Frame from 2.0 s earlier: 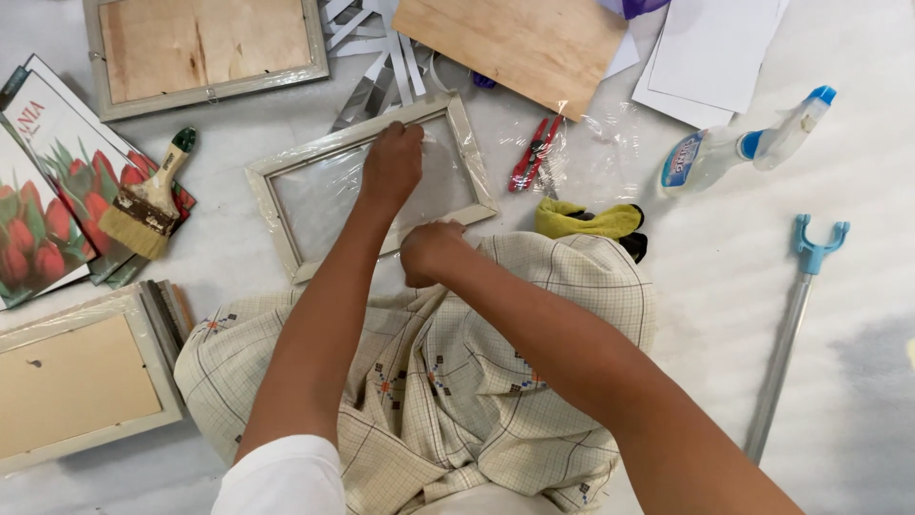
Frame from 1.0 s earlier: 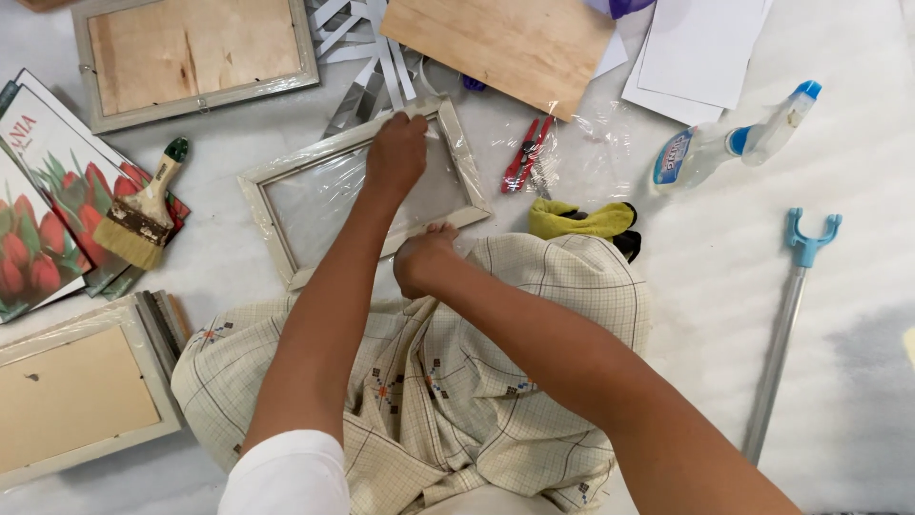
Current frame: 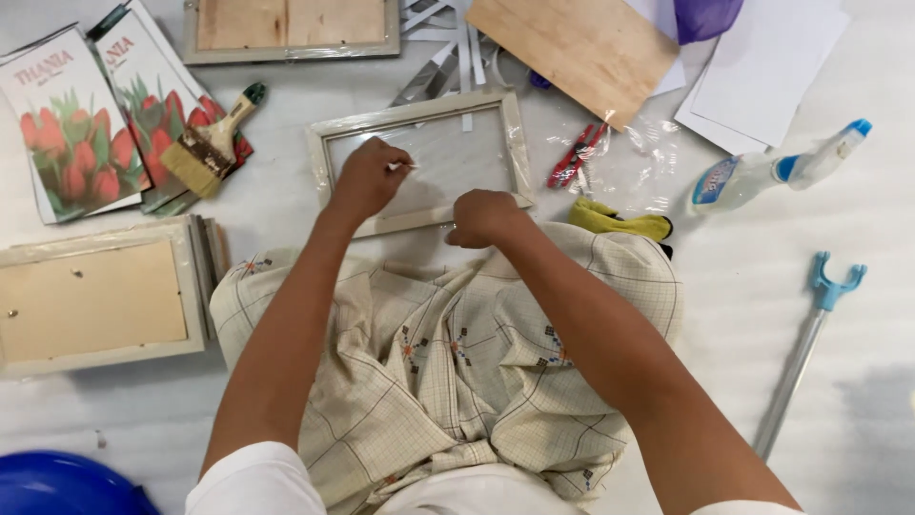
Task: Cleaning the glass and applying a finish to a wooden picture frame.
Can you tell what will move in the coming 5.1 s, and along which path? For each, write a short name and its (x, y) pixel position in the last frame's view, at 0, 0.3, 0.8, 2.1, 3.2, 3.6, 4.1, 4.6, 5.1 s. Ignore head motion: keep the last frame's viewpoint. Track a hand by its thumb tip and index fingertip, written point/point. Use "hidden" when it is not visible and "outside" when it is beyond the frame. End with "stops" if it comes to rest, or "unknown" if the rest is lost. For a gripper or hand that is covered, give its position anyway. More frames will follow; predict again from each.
crumpled white tissue: (405, 166) (297, 151) (321, 102) stops
wide paintbrush with green-tipped handle: (210, 145) (210, 145) (215, 129) (475, 164) (431, 166) (398, 182) (334, 184) (302, 175) (306, 163)
left hand: (406, 172)/(408, 166) (296, 150)/(295, 145) (244, 125)/(231, 97) (317, 207)/(300, 177) (332, 207)/(313, 195) (326, 206)/(314, 196) (326, 217)/(320, 203) (325, 222)/(321, 206) (334, 222)/(325, 207)
right hand: (452, 238)/(468, 227) (434, 225)/(439, 192) (435, 225)/(437, 191) (471, 165)/(476, 127) (435, 171)/(434, 136) (395, 180)/(408, 192) (334, 188)/(337, 167) (300, 167)/(315, 165) (309, 168)/(307, 138)

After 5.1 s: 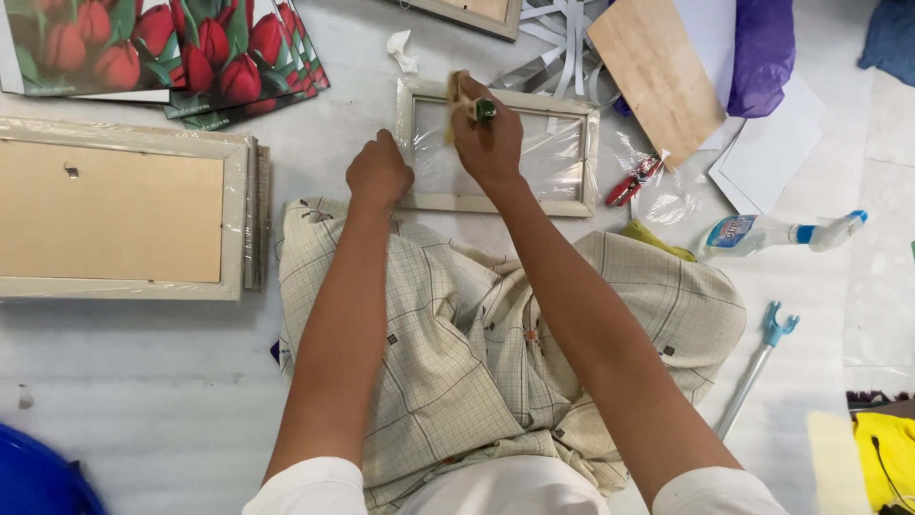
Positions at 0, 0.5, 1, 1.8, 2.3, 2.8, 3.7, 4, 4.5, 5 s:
wide paintbrush with green-tipped handle: (467, 107) (572, 161) (621, 156) (627, 134) (610, 150) (600, 139) (460, 97) (476, 152) (593, 171) (653, 140)
left hand: (397, 173)/(387, 155) (413, 170)/(397, 148) (424, 160)/(401, 146) (424, 159)/(405, 144) (426, 160)/(406, 145) (420, 163)/(402, 147) (416, 176)/(403, 150) (419, 178)/(403, 148) (424, 173)/(407, 147) (427, 169)/(408, 145)
right hand: (454, 113)/(458, 83) (577, 158)/(567, 133) (620, 154)/(618, 148) (622, 128)/(625, 125) (607, 141)/(607, 147) (593, 144)/(597, 152) (451, 94)/(459, 81) (478, 147)/(477, 131) (590, 178)/(590, 149) (653, 126)/(654, 127)

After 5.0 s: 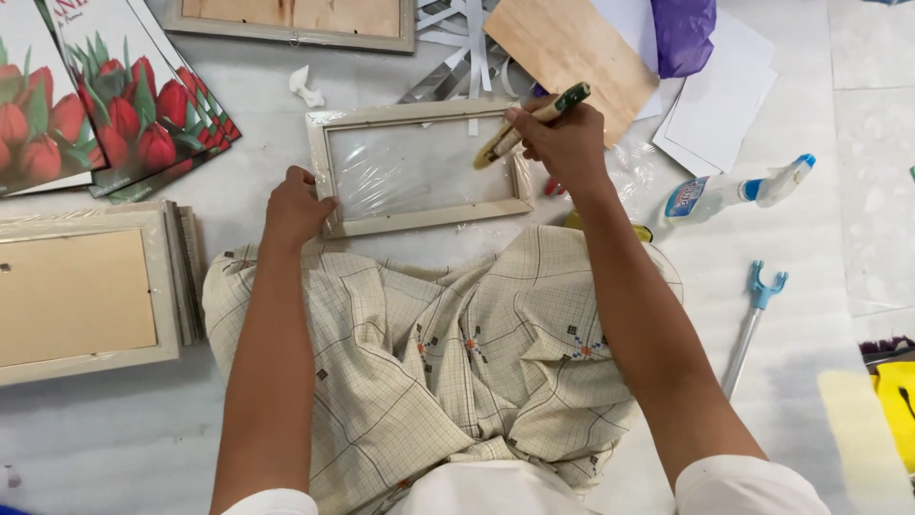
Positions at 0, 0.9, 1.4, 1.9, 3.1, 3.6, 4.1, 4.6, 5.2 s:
wide paintbrush with green-tipped handle: (523, 129) (497, 117) (495, 137) (463, 165) (370, 215) (365, 207) (353, 180) (360, 178) (439, 173)
right hand: (516, 115)/(522, 115) (485, 110)/(492, 117) (492, 149)/(500, 145) (456, 168)/(466, 152) (375, 223)/(359, 212) (388, 220)/(351, 204) (363, 199)/(332, 177) (368, 201)/(343, 178) (445, 202)/(427, 178)

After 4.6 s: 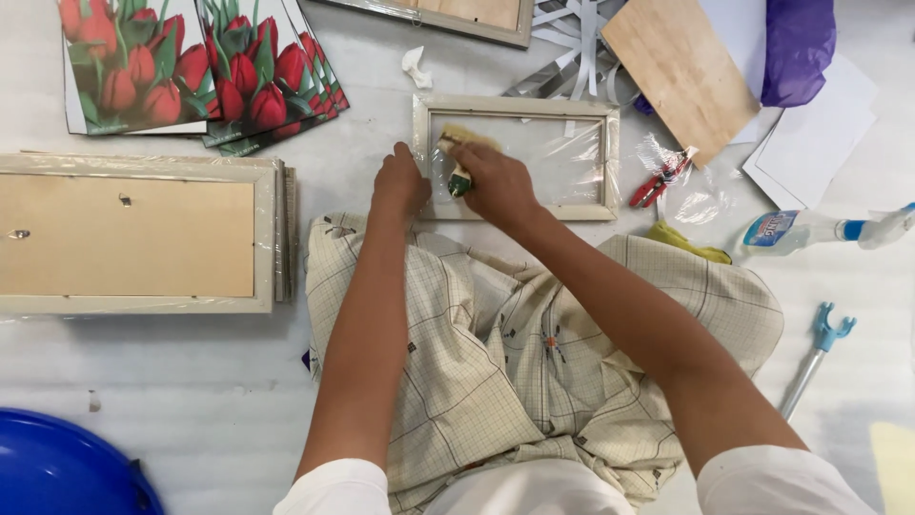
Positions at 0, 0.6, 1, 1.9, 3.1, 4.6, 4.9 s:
wide paintbrush with green-tipped handle: (463, 157) (538, 164) (561, 156) (534, 153) (468, 141) (597, 137) (602, 154)
right hand: (465, 181)/(448, 155) (536, 194)/(526, 168) (555, 180)/(539, 155) (534, 164)/(526, 142) (463, 125)/(475, 133) (599, 144)/(598, 123) (610, 158)/(601, 138)

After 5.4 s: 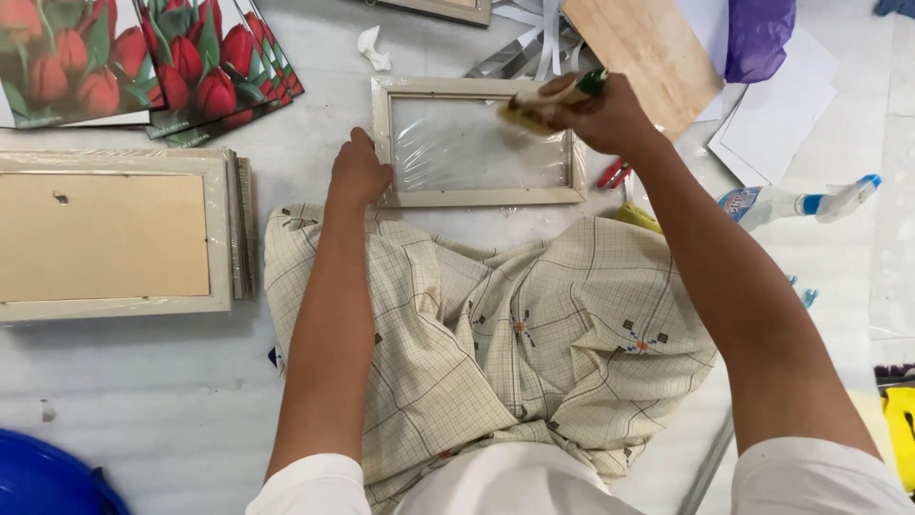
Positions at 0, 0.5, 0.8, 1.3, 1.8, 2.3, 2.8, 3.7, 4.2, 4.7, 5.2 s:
wide paintbrush with green-tipped handle: (546, 106) (473, 153) (432, 149) (423, 111) (515, 81) (561, 148) (551, 107) (420, 128) (535, 127) (508, 151) (415, 131)
right hand: (546, 124)/(541, 99) (477, 155)/(467, 136) (432, 154)/(422, 134) (422, 106)/(421, 100) (509, 100)/(507, 84) (563, 147)/(557, 129) (540, 121)/(538, 101) (409, 118)/(408, 107) (522, 129)/(531, 132) (504, 136)/(511, 139) (410, 127)/(416, 123)

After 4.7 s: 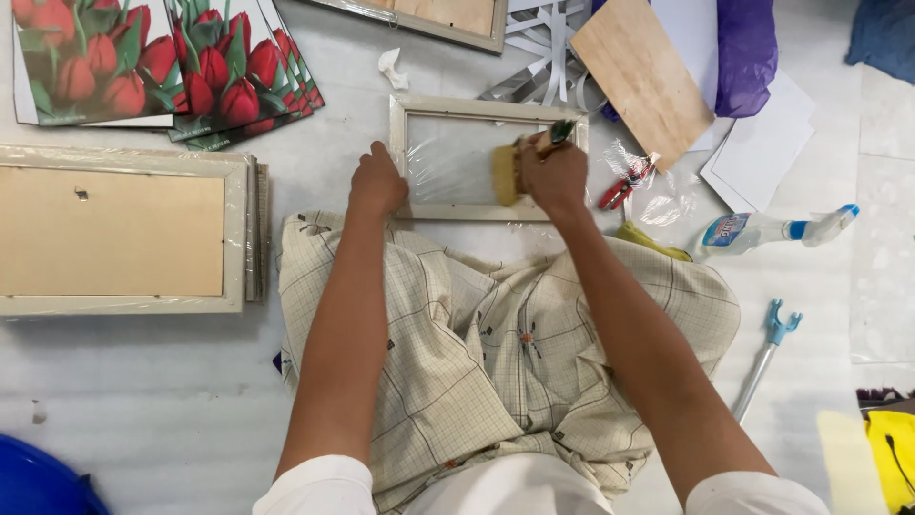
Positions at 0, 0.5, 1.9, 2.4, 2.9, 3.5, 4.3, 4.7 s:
wide paintbrush with green-tipped handle: (525, 162) (441, 137) (298, 101) stops
left hand: (397, 179)/(381, 158) (399, 184)/(381, 160) (414, 176)/(385, 150) (410, 173)/(379, 147) (399, 174)/(369, 154) (393, 170)/(340, 133) (410, 168)/(351, 137) (414, 165)/(351, 137)
right hand: (522, 147)/(528, 151) (439, 133)/(442, 130) (373, 118)/(379, 97) (695, 159)/(690, 155) (678, 177)/(672, 180) (639, 170)/(641, 153) (688, 151)/(692, 138) (734, 215)/(725, 206)

